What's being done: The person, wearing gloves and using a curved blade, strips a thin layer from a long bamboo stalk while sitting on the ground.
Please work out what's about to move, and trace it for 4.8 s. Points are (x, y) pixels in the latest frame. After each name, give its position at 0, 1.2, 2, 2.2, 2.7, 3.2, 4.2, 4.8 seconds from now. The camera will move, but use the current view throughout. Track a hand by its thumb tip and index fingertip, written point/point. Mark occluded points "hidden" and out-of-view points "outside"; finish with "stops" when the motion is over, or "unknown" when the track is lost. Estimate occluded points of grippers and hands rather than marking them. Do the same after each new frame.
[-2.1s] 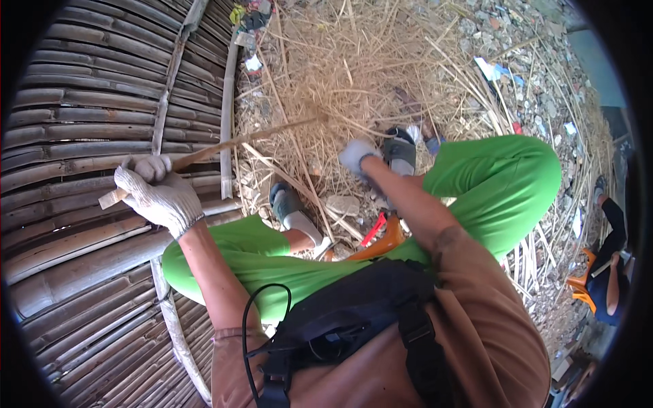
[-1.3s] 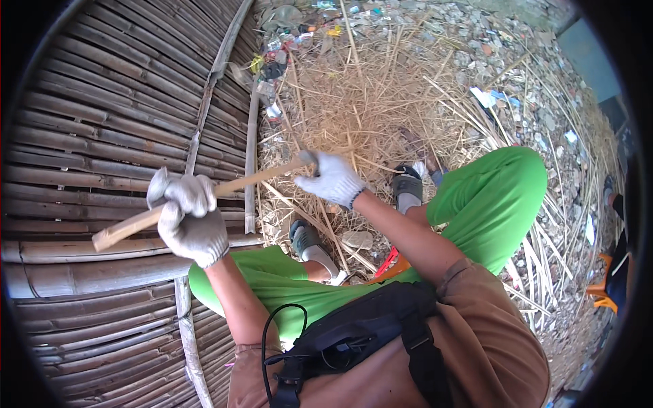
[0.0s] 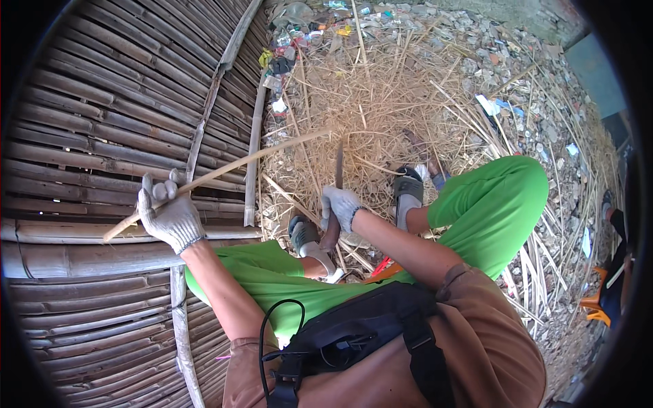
thin bamboo strip: (219, 171) (247, 171) (246, 167) (247, 169) (242, 164) (238, 170) (243, 164) (253, 126)
machete with curved wooden handle: (339, 182) (318, 186) (352, 175) (306, 181) (292, 191) (302, 189) (290, 186) (339, 166)
left hand: (143, 187)/(148, 174) (213, 171)/(222, 153) (223, 168)/(229, 148) (212, 175)/(219, 153) (203, 153)/(210, 141) (199, 151)/(202, 145) (208, 139)/(210, 130) (228, 91)/(233, 87)
right hand: (324, 190)/(324, 201) (320, 196)/(328, 199) (358, 199)/(363, 200) (322, 198)/(329, 200) (299, 200)/(307, 204) (312, 197)/(318, 200) (301, 194)/(309, 197) (340, 185)/(345, 196)

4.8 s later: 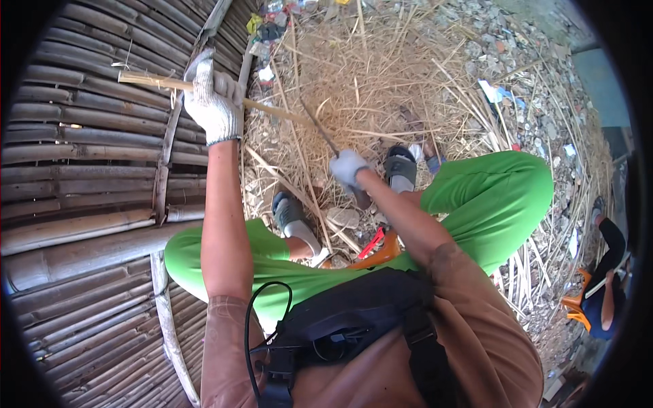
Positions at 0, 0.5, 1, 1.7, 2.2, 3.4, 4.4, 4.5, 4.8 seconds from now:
thin bamboo strip: (235, 101) (229, 99) (228, 105) (231, 103) (230, 111) (231, 126) (228, 111) stops
machete with curved wooden handle: (330, 143) (337, 148) (287, 139) (313, 146) (343, 158) (356, 163) (348, 160) (326, 159) (301, 155)
left hand: (206, 61)/(212, 56) (208, 62)/(214, 57) (199, 71)/(201, 72) (202, 68)/(203, 69) (190, 79)/(197, 76) (180, 102)/(182, 103) (161, 100)/(193, 87) (170, 93)/(200, 90) (176, 88)/(200, 96)
right hand: (330, 164)/(335, 175) (345, 168)/(350, 166) (296, 160)/(302, 165) (315, 164)/(318, 170) (345, 182)/(344, 189) (354, 189)/(359, 189) (348, 182)/(352, 183) (329, 173)/(333, 178) (301, 169)/(307, 172)

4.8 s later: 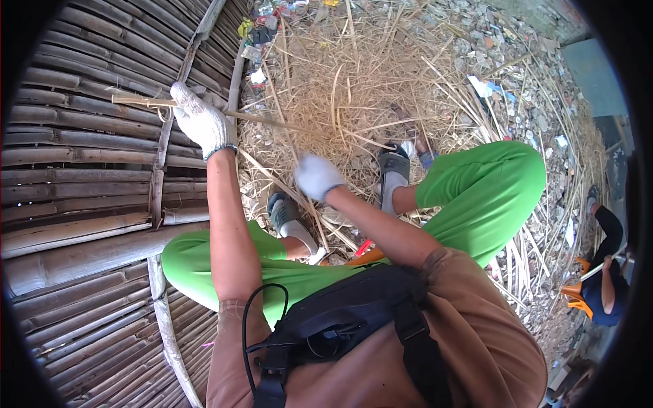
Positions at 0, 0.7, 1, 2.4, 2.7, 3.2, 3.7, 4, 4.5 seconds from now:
thin bamboo strip: (227, 113) (223, 112) (232, 108) (235, 105) (243, 104) (235, 113) (234, 119) (236, 106) (225, 116)
machete with curved wooden handle: (296, 154) (331, 155) (352, 164) (317, 153) (345, 164) (349, 164) (352, 167) (346, 162) (265, 149)
left hand: (173, 87)/(197, 95) (171, 90)/(192, 96) (172, 84)/(196, 87) (188, 79)/(202, 86) (182, 86)/(195, 90) (179, 94)/(192, 99) (176, 98)/(191, 98) (189, 83)/(205, 90) (160, 106)/(184, 106)
right hand: (296, 167)/(302, 171) (334, 184)/(336, 183) (346, 176)/(350, 175) (320, 173)/(323, 176) (329, 172)/(332, 177) (344, 182)/(347, 183) (347, 189)/(350, 188) (343, 190)/(345, 188) (279, 170)/(285, 177)

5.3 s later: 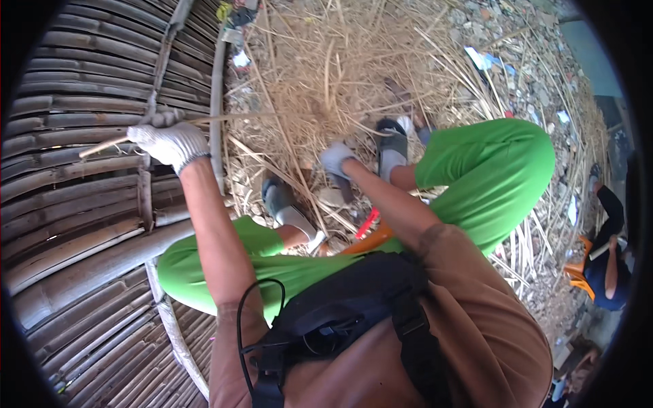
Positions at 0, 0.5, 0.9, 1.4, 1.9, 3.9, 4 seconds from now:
thin bamboo strip: (202, 120) (204, 120) (207, 112) (216, 103) (222, 100) (203, 126) (203, 122)
machete with curved wooden handle: (321, 141) (320, 139) (319, 136) (349, 138) (362, 134) (244, 134) (237, 133)
left hand: (125, 132)/(151, 126) (131, 132)/(152, 132) (145, 109)/(156, 115) (141, 105)/(155, 109) (145, 107)/(161, 116) (146, 112)/(166, 129) (144, 113)/(165, 129)
right hand: (325, 164)/(328, 159) (326, 164)/(329, 166) (317, 157)/(323, 161) (332, 158)/(337, 159) (345, 160)/(349, 159) (263, 154)/(274, 161) (254, 154)/(265, 161)

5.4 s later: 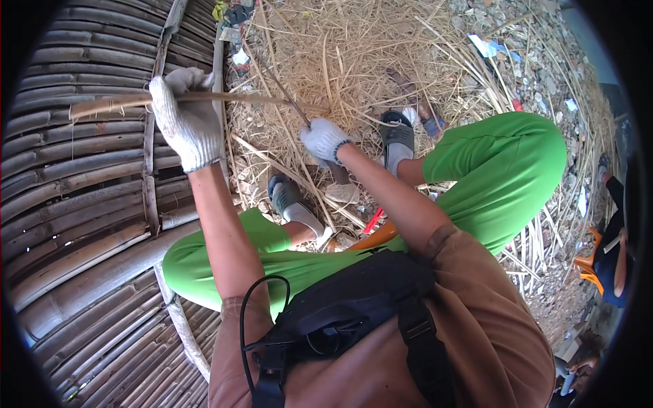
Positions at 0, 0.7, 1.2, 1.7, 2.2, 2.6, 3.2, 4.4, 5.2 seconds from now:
thin bamboo strip: (206, 96) (216, 127) (217, 121) (225, 116) (228, 114) (223, 125) (236, 117) (233, 115) (230, 116)
machete with curved wooden handle: (300, 112) (271, 119) (258, 113) (291, 114) (296, 112) (275, 117) (303, 113) (292, 111) (294, 117)
left hand: (149, 88)/(180, 89) (158, 115)/(179, 133) (168, 103)/(188, 132) (175, 98)/(198, 130) (178, 100)/(204, 120) (172, 108)/(194, 132) (178, 102)/(204, 131) (179, 104)/(196, 133) (171, 106)/(192, 131)
right hand: (303, 132)/(311, 150) (277, 143)/(285, 144) (281, 138)/(292, 145) (292, 135)/(302, 141) (303, 138)/(308, 146) (280, 138)/(288, 145) (304, 136)/(313, 145) (297, 143)/(305, 145) (298, 140)/(306, 144)

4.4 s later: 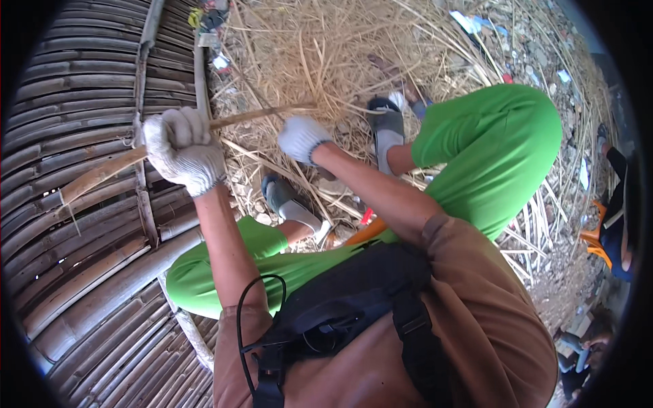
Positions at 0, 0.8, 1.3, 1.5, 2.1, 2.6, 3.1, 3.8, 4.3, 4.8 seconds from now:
thin bamboo strip: (204, 126) (202, 128) (197, 138) (196, 134) (212, 125) (182, 139) (188, 126) (170, 97) (330, 2) (191, 123)
machete with curved wooden handle: (271, 110) (275, 116) (271, 126) (297, 125) (342, 118) (307, 136) (299, 131) (264, 74) (310, 7) (290, 99)
left hand: (149, 125)/(172, 150) (143, 128)/(169, 148) (129, 137)/(150, 160) (129, 134)/(150, 157) (139, 130)/(152, 143) (126, 143)/(146, 161) (138, 118)/(157, 135) (171, 87)/(181, 88) (198, 99)/(214, 106) (112, 145)/(123, 131)
right hand: (281, 141)/(290, 142) (281, 138)/(290, 141) (279, 150)/(285, 150) (306, 150)/(308, 149) (344, 147)/(350, 145) (316, 165)/(321, 160) (305, 151)/(309, 155) (262, 105)/(273, 98) (276, 35)/(276, 51) (277, 108)/(286, 128)

